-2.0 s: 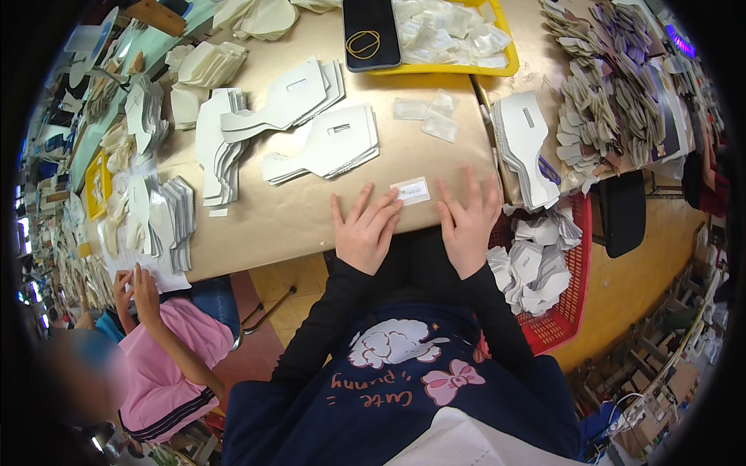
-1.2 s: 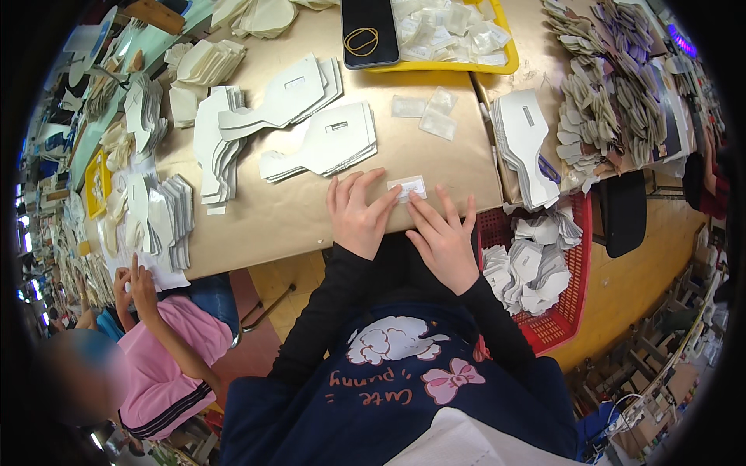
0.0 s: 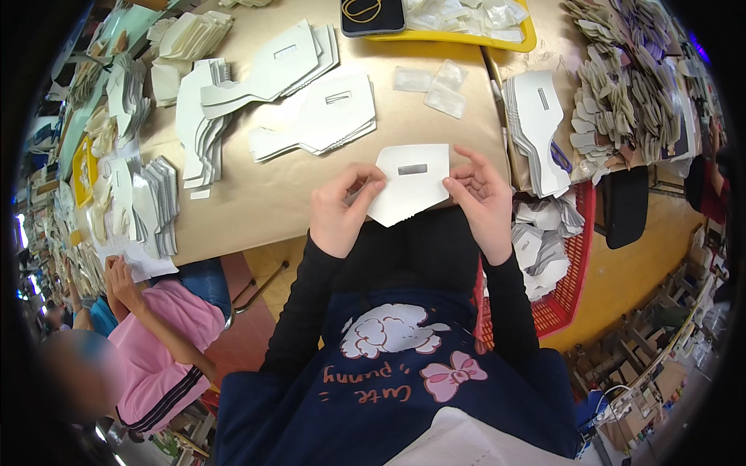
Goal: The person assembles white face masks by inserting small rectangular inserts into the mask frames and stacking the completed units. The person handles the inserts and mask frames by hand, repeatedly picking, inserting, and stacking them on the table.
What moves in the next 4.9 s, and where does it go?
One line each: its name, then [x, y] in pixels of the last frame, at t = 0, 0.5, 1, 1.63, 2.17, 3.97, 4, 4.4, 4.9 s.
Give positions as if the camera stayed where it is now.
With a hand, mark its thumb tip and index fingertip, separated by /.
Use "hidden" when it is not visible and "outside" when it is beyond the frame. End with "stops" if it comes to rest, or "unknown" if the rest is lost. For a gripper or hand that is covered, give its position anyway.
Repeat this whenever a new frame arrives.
right hand: [447, 180]/[448, 156] [441, 188]/[435, 176] [440, 192]/[436, 179] [439, 191]/[436, 179] [439, 192]/[434, 178] [425, 186]/[421, 174] [425, 187]/[421, 174] [421, 188]/[416, 168] [415, 185]/[424, 150]

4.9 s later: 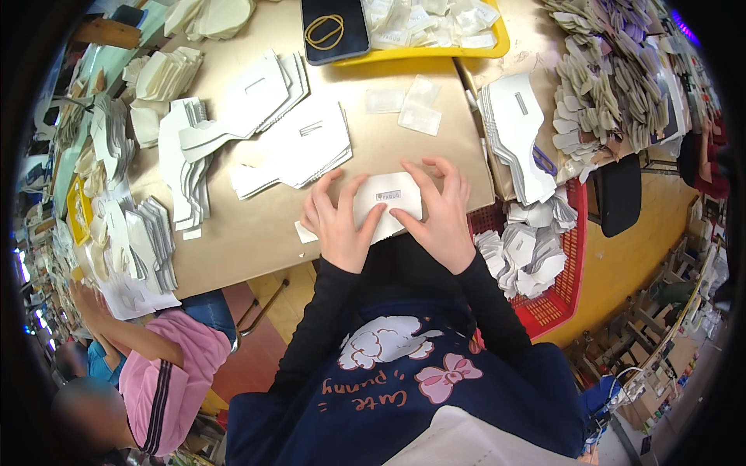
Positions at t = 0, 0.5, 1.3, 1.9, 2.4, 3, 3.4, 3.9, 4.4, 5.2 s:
white slotted panel: [379, 209] [379, 229] [516, 129] stops
translucent rectangular adhesive patch: [420, 119] [420, 119] [419, 118] [392, 144] [381, 144] [381, 148] [381, 147] [397, 145] [394, 196] [399, 204]
small white printed label: hidden hidden hidden hidden [381, 142] [382, 146] [382, 145] [397, 143] [393, 193] [398, 200]
left hand: [380, 206]/[362, 181] [365, 212]/[351, 188] [351, 173]/[349, 158] [385, 158]/[379, 137] [375, 148]/[367, 130] [373, 147]/[353, 121] [371, 147]/[354, 122] [385, 159]/[368, 131] [381, 207]/[354, 167] [391, 212]/[395, 209]
right hand: [398, 206]/[403, 171] [423, 210]/[418, 204] [431, 127]/[441, 113] [410, 142]/[410, 136] [447, 122]/[451, 111] [416, 155]/[423, 137] [424, 156]/[430, 149] [460, 209]/[470, 201] [410, 210]/[407, 193] [413, 216]/[415, 201]

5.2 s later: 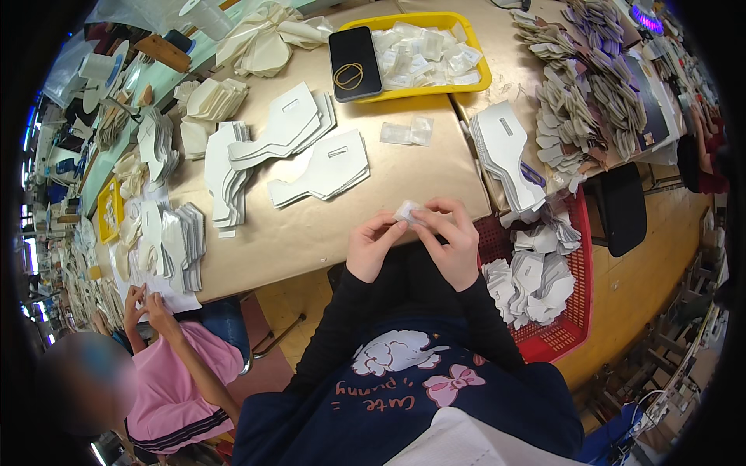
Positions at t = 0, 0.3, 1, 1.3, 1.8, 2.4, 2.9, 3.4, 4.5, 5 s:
translucent rectangular adhesive patch: [407, 212] [404, 215] [405, 221] [410, 223] [416, 233] [419, 218] [442, 211] [439, 212] [392, 215] [394, 215]
small white printed label: [407, 212] [404, 215] hidden hidden hidden [421, 215] [445, 202] [545, 200] [475, 206] [465, 211]
left hand: [401, 224]/[405, 222] [401, 227]/[403, 222] [405, 229]/[402, 224] [407, 229]/[404, 224] [409, 229]/[408, 228] [418, 226]/[416, 222] [439, 226]/[439, 222] [433, 225]/[430, 225] [381, 221]/[368, 211] [416, 260]/[414, 222]
right hand: [419, 224]/[420, 210] [415, 226]/[415, 217] [414, 225]/[417, 222] [415, 226]/[416, 222] [420, 227]/[420, 225] [431, 215]/[432, 213] [450, 202]/[445, 201] [561, 199]/[554, 197] [488, 197]/[481, 194] [478, 203]/[471, 200]

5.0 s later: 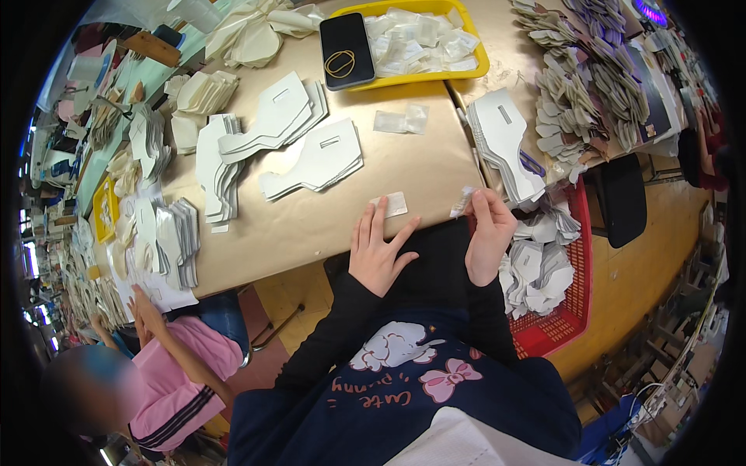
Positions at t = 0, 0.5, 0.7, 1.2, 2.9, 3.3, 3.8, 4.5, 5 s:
small white printed label: [463, 202] [403, 228] [406, 236] [406, 237] hidden [438, 199] stops
left hand: [413, 251]/[410, 212] [389, 232]/[395, 220] [391, 242]/[396, 231] [390, 238]/[392, 227] [391, 212]/[382, 203] [395, 208]/[383, 199] [395, 220]/[393, 211] [395, 223]/[392, 207] [406, 236]/[410, 219]
right hand: [475, 193]/[468, 190] [408, 250]/[405, 238] [420, 236]/[422, 207] [420, 236]/[415, 232] [409, 219]/[412, 214] [417, 224]/[417, 219] [454, 258]/[457, 253] [411, 217]/[416, 213] [466, 255]/[472, 252]

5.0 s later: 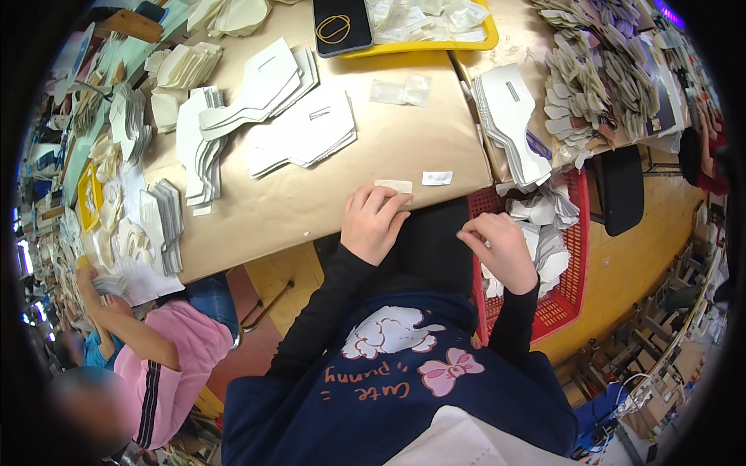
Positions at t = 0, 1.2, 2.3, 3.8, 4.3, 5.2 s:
translucent rectangular adhesive patch: [394, 190] [393, 190] [400, 220] [408, 166] [402, 170] [402, 170]
small white printed label: [437, 178] [437, 178] [432, 176] [465, 176] [420, 190] [408, 195]
left hand: [401, 215]/[406, 198] [399, 206]/[397, 196] [395, 211]/[395, 204] [394, 171]/[394, 162] [409, 186]/[410, 179] [396, 197]/[393, 185]
right hand: [465, 238]/[471, 234] [533, 193]/[528, 189] [444, 181]/[443, 174] [472, 183]/[475, 172] [432, 191]/[431, 182] [417, 192]/[414, 186]

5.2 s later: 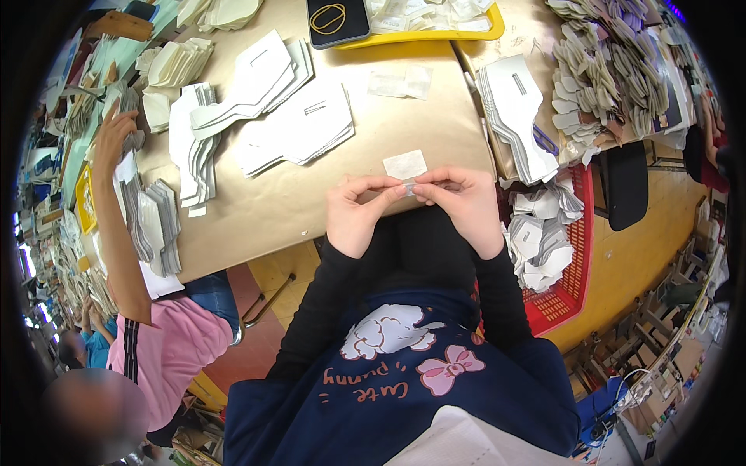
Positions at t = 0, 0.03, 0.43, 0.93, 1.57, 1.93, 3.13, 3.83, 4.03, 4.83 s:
small white printed label: [409, 188] [409, 187] [395, 179] [398, 164] [401, 163] [402, 162] [394, 171] stops
left hand: [397, 190]/[394, 177] [393, 191]/[390, 178] [381, 170]/[371, 159] [387, 172]/[371, 156] [389, 169]/[371, 156] [391, 169]/[370, 159] [406, 159]/[388, 150] [431, 154]/[436, 141] [433, 159]/[437, 144] [182, 199]/[174, 195]
right hand: [419, 185]/[415, 178] [419, 186]/[415, 181] [410, 173]/[408, 169] [409, 156]/[409, 157] [414, 160]/[415, 150] [418, 159]/[421, 151] [437, 164]/[433, 139] [530, 146]/[524, 128] [513, 144]/[510, 133] [286, 252]/[268, 251]

